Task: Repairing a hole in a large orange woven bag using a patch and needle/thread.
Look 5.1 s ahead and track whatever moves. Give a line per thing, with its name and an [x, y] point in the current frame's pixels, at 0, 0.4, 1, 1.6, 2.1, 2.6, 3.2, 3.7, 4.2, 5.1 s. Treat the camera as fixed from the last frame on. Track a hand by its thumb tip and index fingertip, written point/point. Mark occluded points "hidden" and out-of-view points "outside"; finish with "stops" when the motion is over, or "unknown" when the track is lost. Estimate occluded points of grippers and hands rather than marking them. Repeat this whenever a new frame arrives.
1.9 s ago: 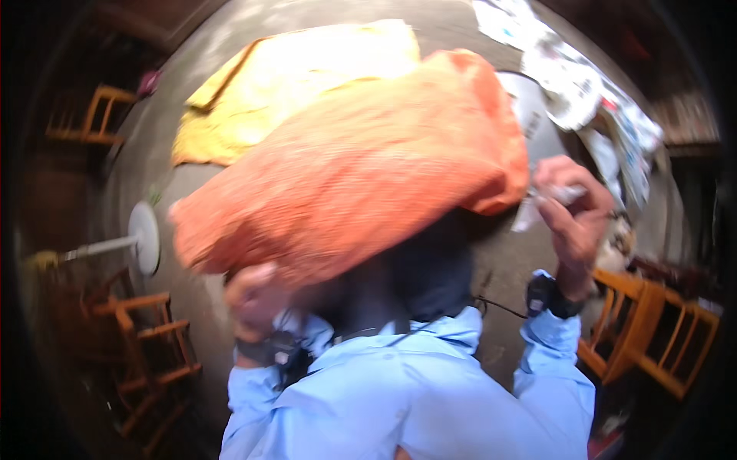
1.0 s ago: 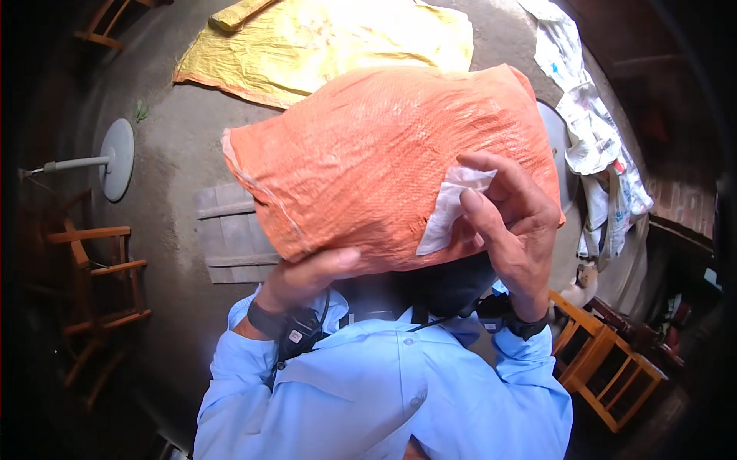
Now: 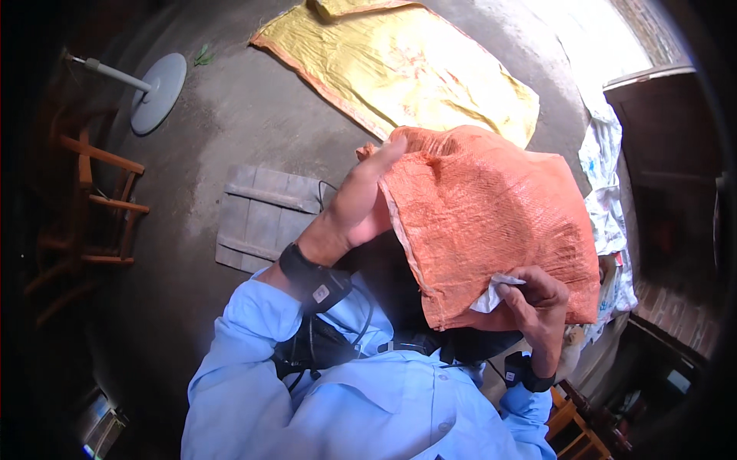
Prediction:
orange woven bag: [489, 224] [486, 224] [482, 204] [483, 199] [483, 230] [480, 192] [471, 177] [481, 185] [474, 253] [485, 220]
white patch: [493, 292] [529, 299] [454, 252] [436, 251] [417, 277] [429, 241] [431, 229] [429, 231] [491, 218] [556, 253]
left hand: [403, 142]/[441, 147] [417, 246]/[432, 222] [424, 290]/[448, 255] [435, 295]/[459, 260] [405, 256]/[433, 265] [401, 246]/[437, 223] [399, 240]/[438, 224] [396, 239]/[432, 219] [367, 204]/[405, 188] [440, 274]/[437, 217]
right hand: [503, 288]/[504, 279] [541, 299]/[546, 287] [478, 235]/[488, 228] [457, 231]/[471, 226] [428, 301]/[430, 291] [461, 218]/[467, 213] [463, 206]/[464, 199] [464, 206]/[469, 205] [540, 225]/[533, 221] [593, 264]/[574, 259]

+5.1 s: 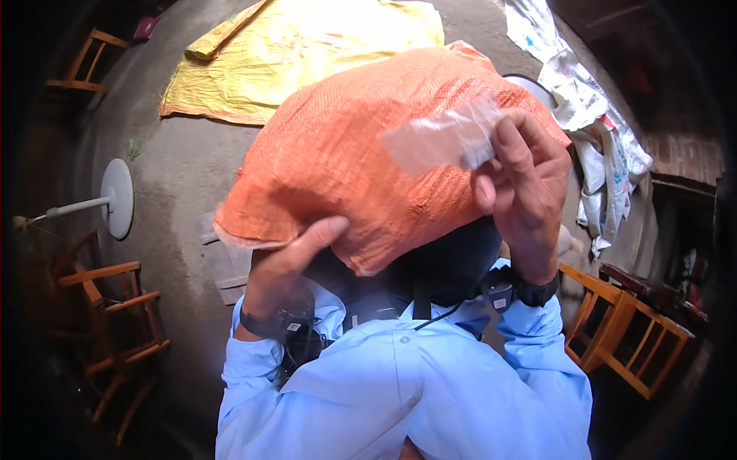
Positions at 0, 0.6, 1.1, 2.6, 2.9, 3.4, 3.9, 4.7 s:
orange woven bag: [368, 149] [354, 147] [360, 144] [365, 146] [363, 153] [357, 155] [350, 151] [361, 144]
white patch: [443, 138] [443, 139] [402, 182] [428, 202] [437, 211] [391, 194] [387, 196] [375, 226]
left hand: [342, 227]/[323, 174] [315, 276]/[323, 198] [291, 234]/[325, 186] [292, 251]/[330, 214] [296, 252]/[328, 203] [323, 259]/[334, 238] [313, 262]/[351, 192] [318, 229]/[349, 210]
right hand: [507, 123]/[481, 132] [494, 115]/[467, 124] [445, 154]/[441, 160] [430, 212]/[431, 173] [445, 223]/[445, 189] [404, 203]/[406, 170] [387, 207]/[403, 172] [381, 225]/[392, 215]

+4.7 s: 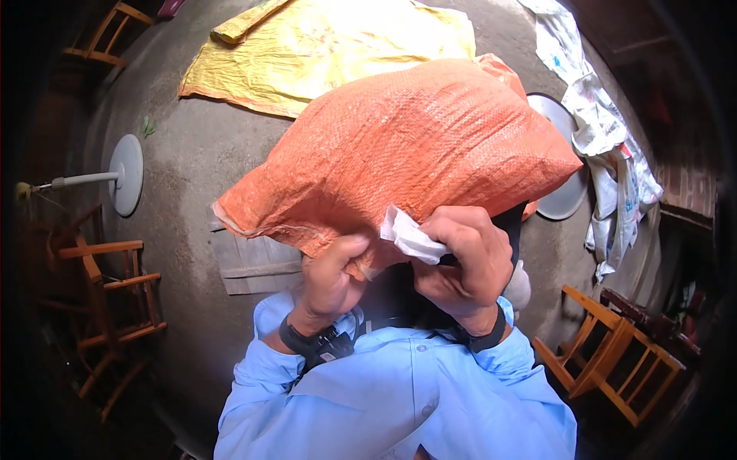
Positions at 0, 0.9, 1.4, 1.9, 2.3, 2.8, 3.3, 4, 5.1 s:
orange woven bag: [397, 149] [381, 139] [370, 137] [372, 133] [371, 131] [378, 130] [378, 128] [395, 125] [400, 117]
white patch: [409, 236] [491, 182] [449, 162] [404, 173] [414, 166] [422, 168] [411, 171] [367, 211] [385, 174]
left hand: [345, 231]/[377, 215] [350, 167]/[350, 138] [344, 158]/[345, 133] [346, 171]/[356, 151] [347, 180]/[366, 156] [404, 231]/[401, 190] [402, 208]/[393, 164] [326, 195]/[354, 184] [353, 178]/[355, 146]
right hand: [413, 235]/[429, 227] [486, 189]/[500, 171] [479, 164]/[465, 148] [417, 175]/[415, 159] [411, 177]/[413, 157] [406, 178]/[412, 158] [404, 181]/[413, 165] [394, 222]/[390, 196] [417, 159]/[424, 146]

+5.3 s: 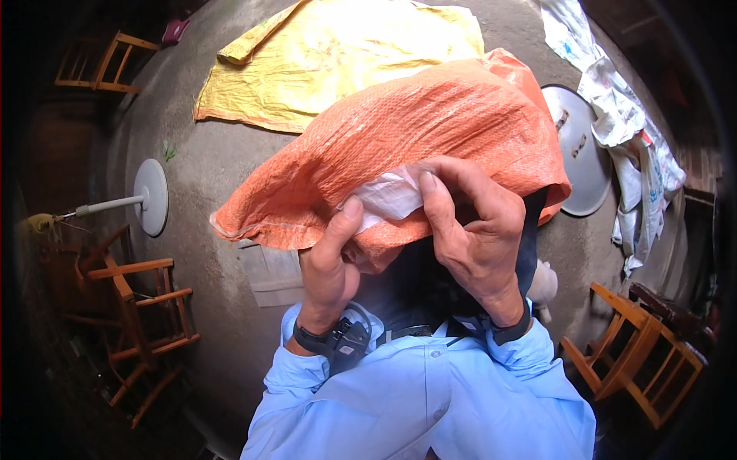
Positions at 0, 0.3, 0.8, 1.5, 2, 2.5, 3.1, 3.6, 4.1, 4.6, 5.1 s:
orange woven bag: [403, 138] [403, 134] [392, 139] [374, 157] [381, 156] [387, 152] [387, 149] [382, 161] [372, 163] [390, 156] [390, 153]
white patch: [389, 197] [396, 196] [406, 192] [406, 255] [402, 253] [395, 242] [397, 248] [437, 224] [400, 239] [398, 246] [392, 236]
left hand: [352, 205]/[362, 169] [349, 202]/[363, 169] [356, 212]/[358, 173] [349, 207]/[367, 174] [384, 218]/[413, 209] [358, 212]/[399, 198] [359, 214]/[400, 201] [342, 201]/[353, 171] [348, 206]/[355, 173] [380, 221]/[399, 213] [354, 196]/[373, 187]
right hand: [429, 179]/[427, 167] [441, 179]/[439, 157] [449, 182]/[458, 137] [410, 226]/[403, 160] [411, 225]/[416, 155] [412, 223]/[419, 172] [403, 226]/[419, 201] [452, 205]/[450, 191] [405, 212]/[412, 215] [402, 212]/[413, 221] [398, 235]/[409, 233]

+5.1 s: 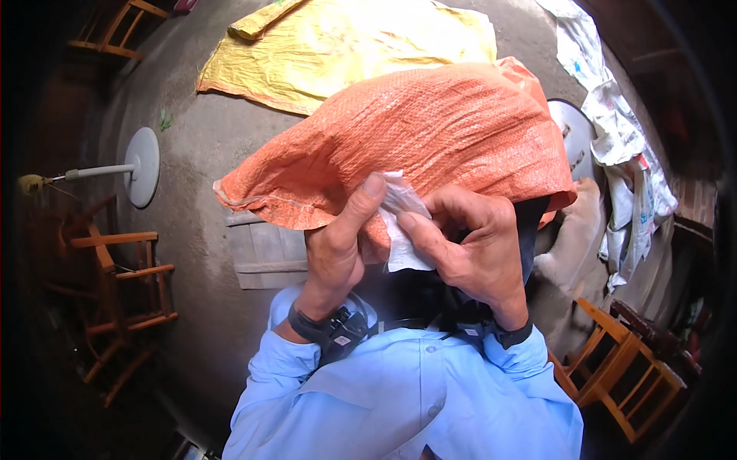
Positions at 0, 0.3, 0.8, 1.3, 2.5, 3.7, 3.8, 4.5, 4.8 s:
orange woven bag: [409, 138] [405, 138] [409, 137] [400, 136] [395, 147] [401, 141] stops
white patch: [402, 221] [398, 221] [370, 224] [405, 204] [421, 203] [401, 236] [390, 236] [412, 203] [411, 200]
left hand: [368, 176]/[386, 170] [364, 172]/[380, 168] [357, 184]/[366, 165] [355, 180]/[382, 169] [402, 215]/[419, 195] [364, 187]/[382, 176] [370, 195]/[385, 203] [370, 193]/[381, 172] [401, 221]/[400, 183]
right hand: [409, 220]/[419, 220] [409, 221]/[419, 221] [382, 246]/[390, 233] [436, 198]/[436, 196] [442, 205]/[446, 197] [431, 248]/[421, 230] [422, 270]/[407, 241] [442, 187]/[445, 188] [439, 188]/[442, 186]

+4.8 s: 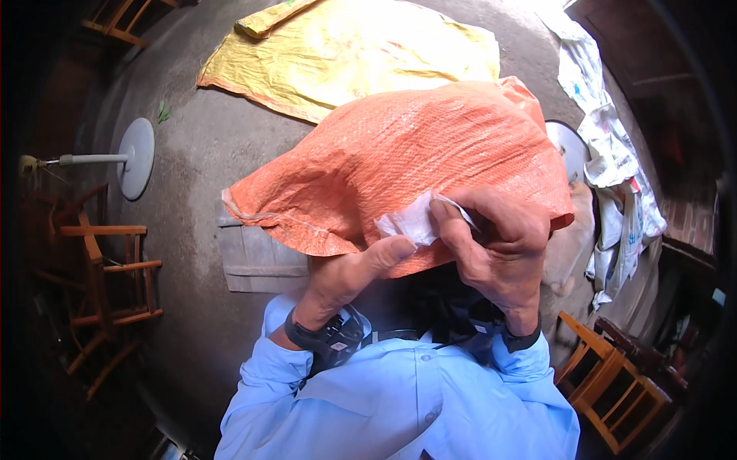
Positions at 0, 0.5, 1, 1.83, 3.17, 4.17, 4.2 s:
orange woven bag: [409, 159] [402, 154] [392, 119] stops
white patch: [416, 220] [461, 226] [521, 303] [519, 295] [509, 288] [531, 295] [528, 293]
black scissors: hidden hidden hidden hidden [459, 308] [538, 289] [550, 288]
left hand: [406, 239]/[405, 201] [332, 250]/[323, 205] [524, 342]/[528, 250] [502, 312]/[514, 294] [508, 297]/[507, 233] [510, 311]/[529, 297] [509, 310]/[527, 298]
right hand: [444, 209]/[447, 207] [495, 217]/[485, 218] [547, 297]/[538, 292] [548, 271]/[532, 272] [461, 313]/[464, 314] [513, 296]/[524, 297] [525, 293]/[535, 294]

